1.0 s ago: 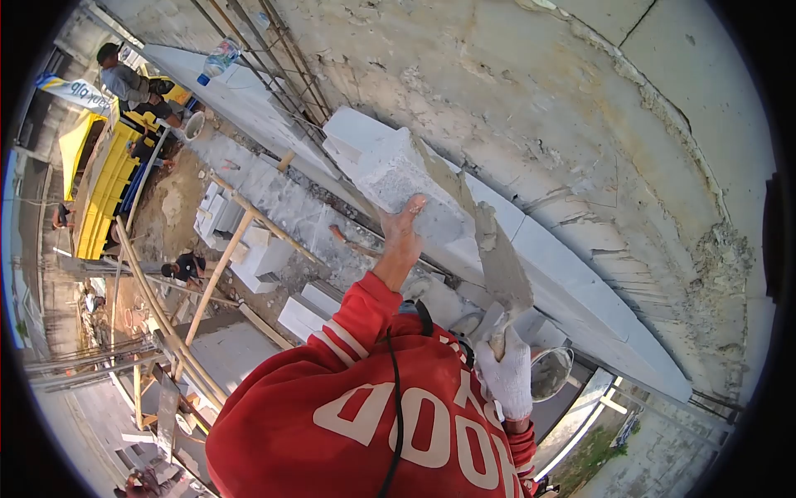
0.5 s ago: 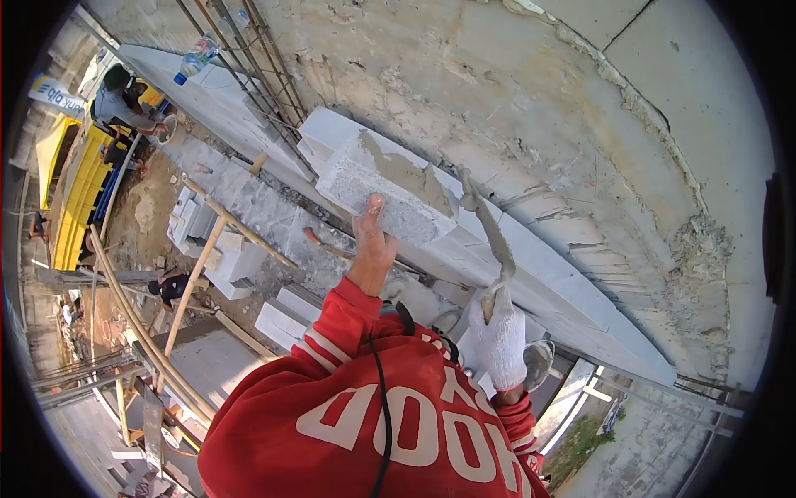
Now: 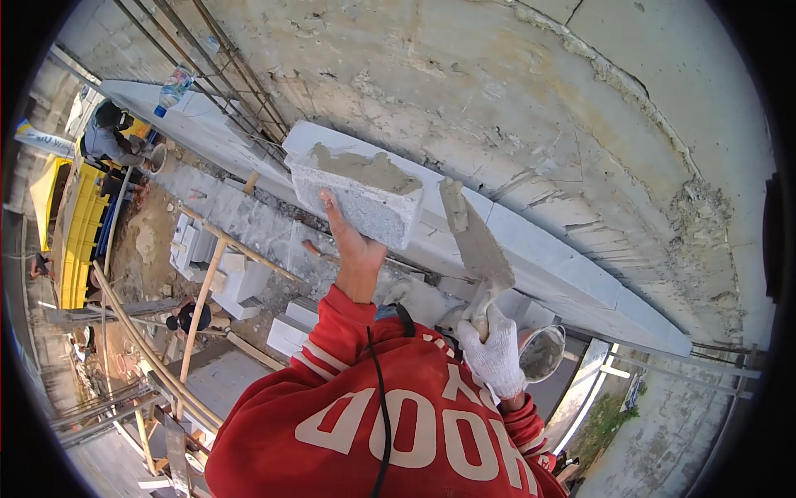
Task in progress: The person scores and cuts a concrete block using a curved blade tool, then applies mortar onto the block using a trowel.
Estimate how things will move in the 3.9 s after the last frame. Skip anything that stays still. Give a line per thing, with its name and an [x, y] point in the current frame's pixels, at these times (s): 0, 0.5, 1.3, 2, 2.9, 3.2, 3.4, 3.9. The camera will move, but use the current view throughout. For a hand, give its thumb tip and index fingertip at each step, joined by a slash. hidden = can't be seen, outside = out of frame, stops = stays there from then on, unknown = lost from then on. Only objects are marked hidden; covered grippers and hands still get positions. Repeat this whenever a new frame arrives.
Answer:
light gray concrete block: [357, 195] [412, 213] [462, 228] [433, 203] [477, 233] [524, 256] [553, 280] [596, 305]
mortar-covered trowel: [479, 247] [452, 241] [478, 272] [483, 275] [502, 292] [581, 309] [590, 328] [598, 356]
left hand: [324, 191]/[349, 170] [373, 202]/[418, 190] [440, 226]/[458, 208] [395, 184]/[422, 172] [466, 202]/[489, 209] [521, 224]/[526, 229] [556, 247]/[559, 257] [613, 279]/[600, 285]
right hand: [464, 325]/[475, 322] [448, 284]/[454, 273] [521, 307]/[520, 321] [511, 327]/[503, 336] [547, 333]/[542, 325] [560, 354]/[554, 360] [572, 363]/[570, 366] [591, 396]/[596, 399]

